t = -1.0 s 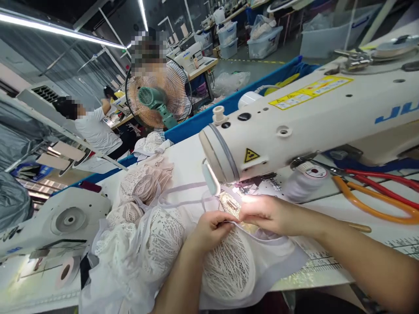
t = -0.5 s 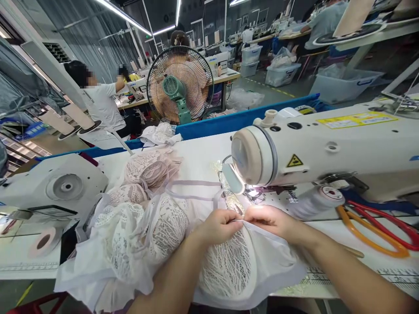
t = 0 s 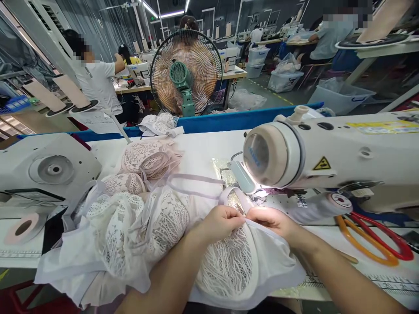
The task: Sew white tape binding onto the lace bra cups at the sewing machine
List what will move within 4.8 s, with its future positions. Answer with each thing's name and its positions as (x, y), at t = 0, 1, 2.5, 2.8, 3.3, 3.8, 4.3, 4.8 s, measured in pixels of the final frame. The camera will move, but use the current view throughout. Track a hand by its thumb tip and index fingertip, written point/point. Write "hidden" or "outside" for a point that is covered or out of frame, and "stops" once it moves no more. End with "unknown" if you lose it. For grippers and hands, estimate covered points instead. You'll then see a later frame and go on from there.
left hand: (246, 221)/(240, 229) (247, 226)/(243, 230) (249, 223)/(242, 222) (248, 227)/(241, 224) (249, 229)/(244, 227) (252, 230)/(246, 227) (252, 230)/(247, 228) (247, 221)/(243, 225)

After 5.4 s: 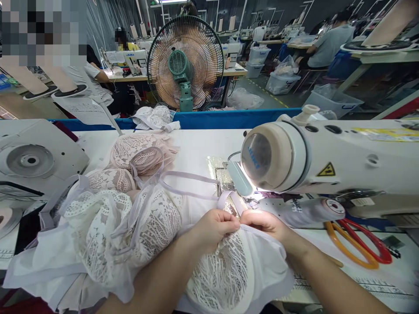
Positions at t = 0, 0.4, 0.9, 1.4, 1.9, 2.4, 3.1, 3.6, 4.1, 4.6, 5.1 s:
white lace bra with lilac trim: (226, 261) (226, 261) (226, 262) (225, 263) (225, 265) (226, 267) (226, 269) (228, 270) (231, 271) stops
left hand: (244, 226)/(236, 231) (246, 226)/(237, 231) (245, 228)/(238, 231) (244, 228)/(234, 231) (249, 229)/(238, 232) (252, 230)/(237, 234) (250, 231)/(237, 233) (254, 231)/(240, 234) (256, 236)/(249, 236) stops
right hand: (244, 234)/(241, 234) (244, 234)/(244, 237) (244, 233)/(245, 237) (253, 216)/(246, 219) (250, 228)/(250, 227) (251, 229)/(245, 229) (325, 245)/(317, 248) unknown

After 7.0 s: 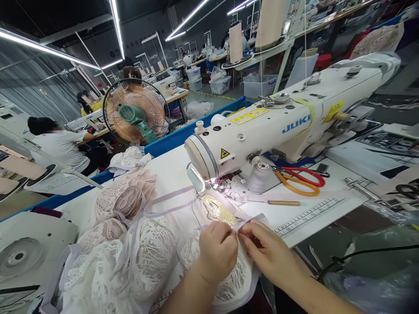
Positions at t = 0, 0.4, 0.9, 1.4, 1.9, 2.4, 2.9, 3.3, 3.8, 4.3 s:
white lace bra with lilac trim: (232, 279) (232, 278) (217, 267) (215, 263) (214, 259) stops
left hand: (232, 234)/(234, 247) (232, 234)/(233, 246) (216, 223)/(216, 234) (215, 224)/(216, 233) (211, 215)/(215, 220) (221, 224)/(220, 222) (220, 223)/(218, 221) (218, 221)/(216, 218) (219, 220)/(215, 217) (220, 218)/(215, 218)
right hand: (244, 233)/(244, 243) (241, 231)/(242, 240) (222, 218)/(222, 221) (224, 219)/(223, 221) (226, 224)/(223, 227) (228, 224)/(223, 225) (226, 220)/(224, 221) (224, 221)/(220, 224) stops

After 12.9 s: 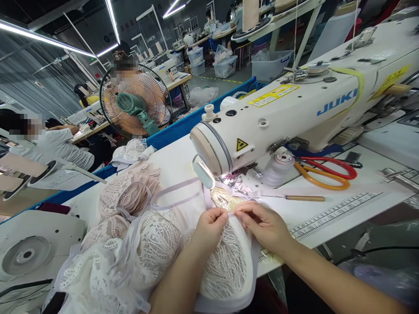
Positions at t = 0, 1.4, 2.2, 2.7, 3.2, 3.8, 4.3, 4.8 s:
white lace bra with lilac trim: (226, 256) (226, 257) (225, 266) (232, 271) (228, 277) (224, 272) (219, 261) (220, 259)
left hand: (231, 213)/(231, 223) (230, 214)/(231, 223) (230, 218)/(229, 223) (227, 224)/(231, 226) (241, 234)/(243, 234) (242, 233)/(240, 232) (231, 220)/(229, 218) (231, 220)/(230, 218)
right hand: (239, 213)/(235, 215) (239, 213)/(236, 217) (239, 223)/(232, 224) (242, 227)/(237, 229) (250, 231)/(247, 238) (249, 231)/(244, 236) (238, 220)/(233, 222) (239, 220)/(231, 221)

